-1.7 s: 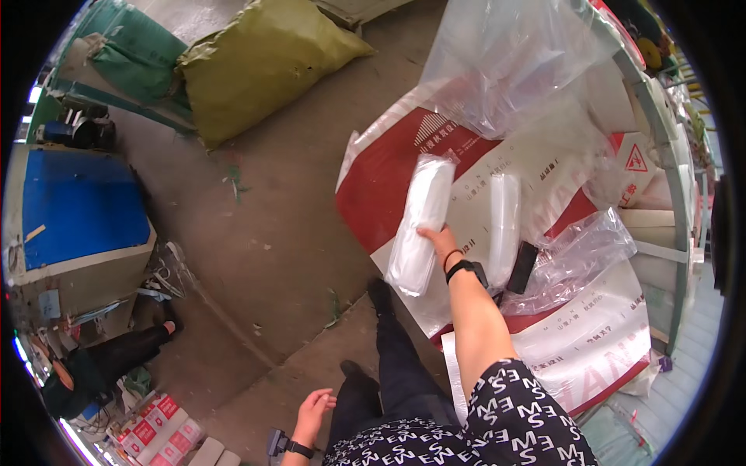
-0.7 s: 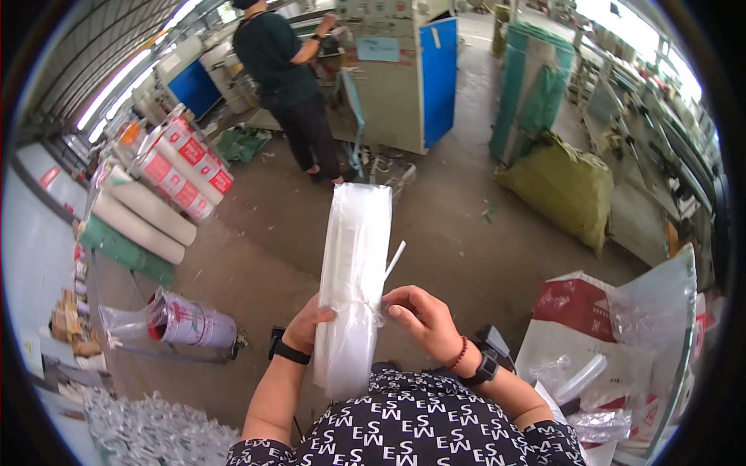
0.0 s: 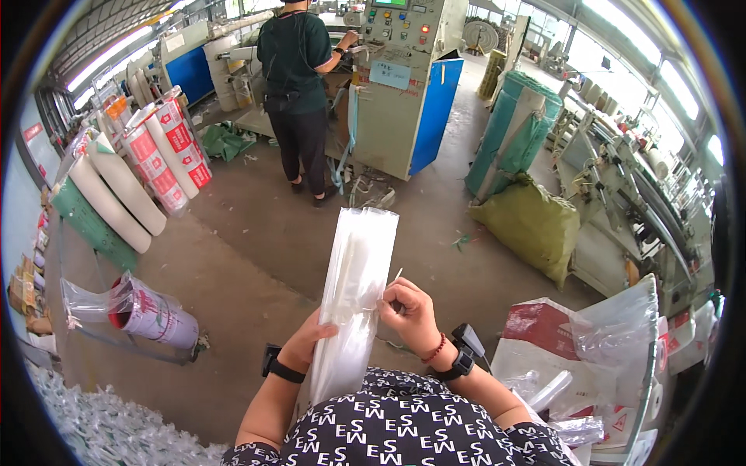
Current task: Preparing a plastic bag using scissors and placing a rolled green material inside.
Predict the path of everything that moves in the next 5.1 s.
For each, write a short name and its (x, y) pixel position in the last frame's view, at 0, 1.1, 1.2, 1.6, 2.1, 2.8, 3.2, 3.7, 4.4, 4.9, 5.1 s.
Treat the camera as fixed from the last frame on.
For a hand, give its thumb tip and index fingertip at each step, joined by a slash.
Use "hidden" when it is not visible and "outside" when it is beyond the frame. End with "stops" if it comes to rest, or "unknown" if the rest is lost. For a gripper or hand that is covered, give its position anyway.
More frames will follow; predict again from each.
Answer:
bundle of clear plastic bags: (353, 301) (353, 281) (359, 274) (371, 290) (358, 296) (408, 284) (393, 283) (325, 263) (353, 288) (337, 290) (337, 289)
thin white tie strip: (388, 294) (522, 251) (511, 246) (473, 321) (473, 321) (473, 321) (473, 321) (473, 321) hidden hidden hidden
left hand: (336, 326)/(357, 302) (346, 289)/(353, 276) (358, 279)/(357, 265) (350, 290)/(364, 282) (331, 309)/(349, 298) (389, 302)/(406, 295) (370, 287)/(382, 275) (288, 274)/(299, 250) (262, 288)/(279, 284) (253, 301)/(277, 290) (245, 301)/(269, 290)
right hand: (383, 304)/(386, 303) (503, 286)/(513, 274) (429, 301)/(431, 281) (404, 313)/(385, 304) (385, 306)/(368, 305) (449, 290)/(415, 286) (432, 290)/(410, 289) (383, 300)/(366, 303) (438, 287)/(414, 285) (430, 285)/(412, 286) (432, 284)/(412, 285)

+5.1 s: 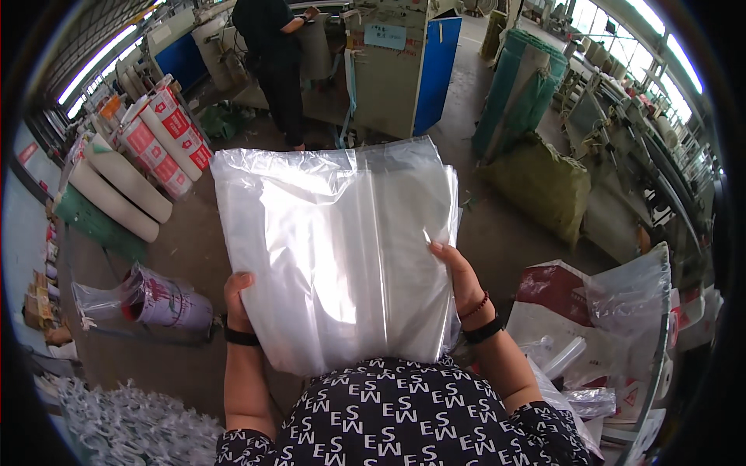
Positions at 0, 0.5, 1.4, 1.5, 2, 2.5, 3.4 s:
bundle of clear plastic bags: (338, 256) (459, 248) (527, 216) (531, 229) (512, 274) (521, 270) (353, 293)
left hand: (245, 276)/(269, 263) (274, 292)/(286, 290) (360, 302)/(389, 320) (363, 298)/(393, 319) (361, 297)/(377, 301) (364, 311)/(373, 308) (341, 362)/(346, 366)
right hand: (439, 246)/(418, 247) (504, 212)/(533, 174) (604, 75)/(579, 66) (635, 81)/(612, 68) unknown

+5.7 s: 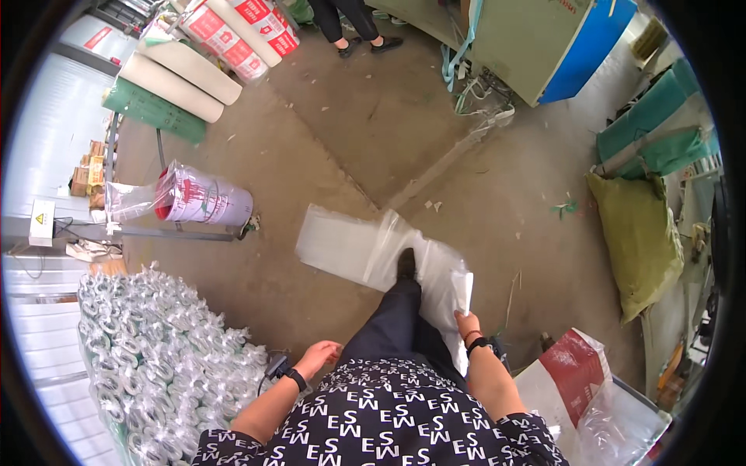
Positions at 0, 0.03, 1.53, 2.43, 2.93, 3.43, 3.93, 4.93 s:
bundle of clear plastic bags: (390, 254) (381, 254) (378, 265) (119, 256) (224, 225) (329, 201) (269, 160) (120, 191)
left hand: (331, 346)/(338, 347) (331, 349)/(337, 351) (303, 321)/(309, 321) (239, 317)/(259, 325) (216, 267)/(247, 270) (249, 273)/(264, 271) (194, 280)/(202, 275) (108, 251)/(112, 249)
right hand: (453, 311)/(458, 311) (448, 311)/(453, 311) (435, 306)/(436, 304) (35, 189)/(49, 185) unknown

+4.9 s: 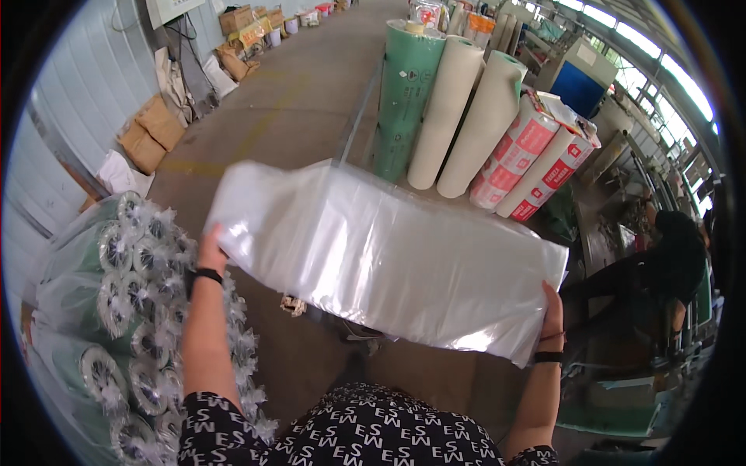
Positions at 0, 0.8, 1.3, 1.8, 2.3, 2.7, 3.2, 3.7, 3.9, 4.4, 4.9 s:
bundle of clear plastic bags: (379, 259) (352, 279) (347, 271) (367, 273) hidden hidden hidden hidden hidden hidden hidden
left hand: (218, 224)/(225, 222) (271, 269)/(267, 254) (286, 271)/(288, 236) (346, 269)/(342, 250) (425, 443)/(424, 440) (426, 446)/(424, 442) (452, 461)/(449, 460) outside outside outside outside
right hand: (546, 282)/(533, 277) (457, 307)/(464, 307) (467, 364)/(465, 367) (431, 426)/(430, 423) outside outside outside outside outside outside outside

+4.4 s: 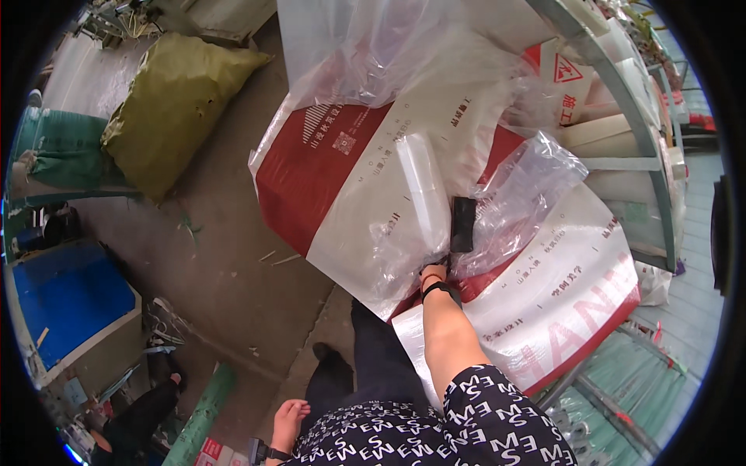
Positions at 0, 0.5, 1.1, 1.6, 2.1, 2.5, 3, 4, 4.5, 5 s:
black-handled scissors: (436, 263) (421, 268) (318, 363) outside outside outside outside outside outside outside
left hand: (297, 404)/(304, 405) (298, 406)/(306, 406) (297, 431)/(303, 426) outside (366, 440)/(364, 434) outside outside outside outside outside
right hand: (428, 273)/(432, 272) (414, 268)/(423, 274) (334, 339)/(335, 324) outside outside outside outside outside outside outside

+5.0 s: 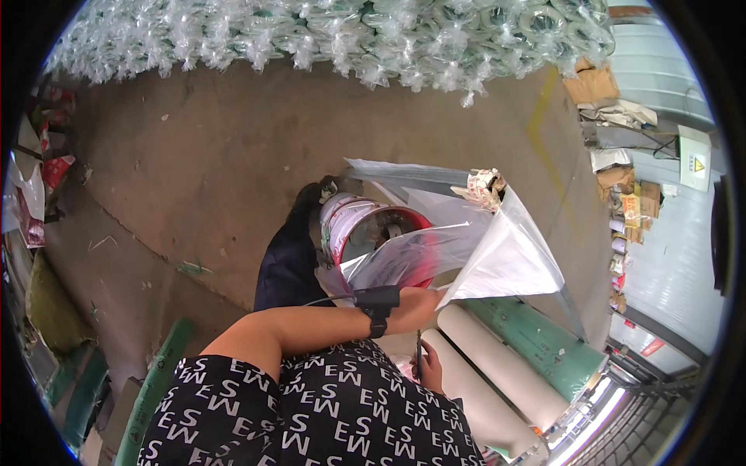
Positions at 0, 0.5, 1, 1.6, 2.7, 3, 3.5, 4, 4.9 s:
bundle of clear plastic bags: (507, 256) (490, 253) (490, 265) (474, 256) (465, 250) (452, 245) (464, 250) (465, 252) (449, 229)
black-handled scissors: (418, 353) (424, 344) (421, 345) (403, 343) (421, 328) (421, 302) (420, 297) (416, 295) (400, 280)
left hand: (437, 306)/(440, 297) (422, 268)/(420, 257) (422, 292)/(399, 294) (406, 265)/(409, 252) (403, 254)/(404, 252) (394, 240)/(393, 233) (414, 247)/(413, 235) (414, 242)/(409, 231) (398, 231)/(393, 216)
right hand: (418, 356)/(420, 343) (424, 354)/(429, 340) (420, 354)/(425, 340) (405, 363)/(409, 345) (415, 348)/(425, 330) (417, 319)/(430, 306) (416, 313)/(427, 309) (415, 312)/(417, 315) (396, 292)/(395, 294)

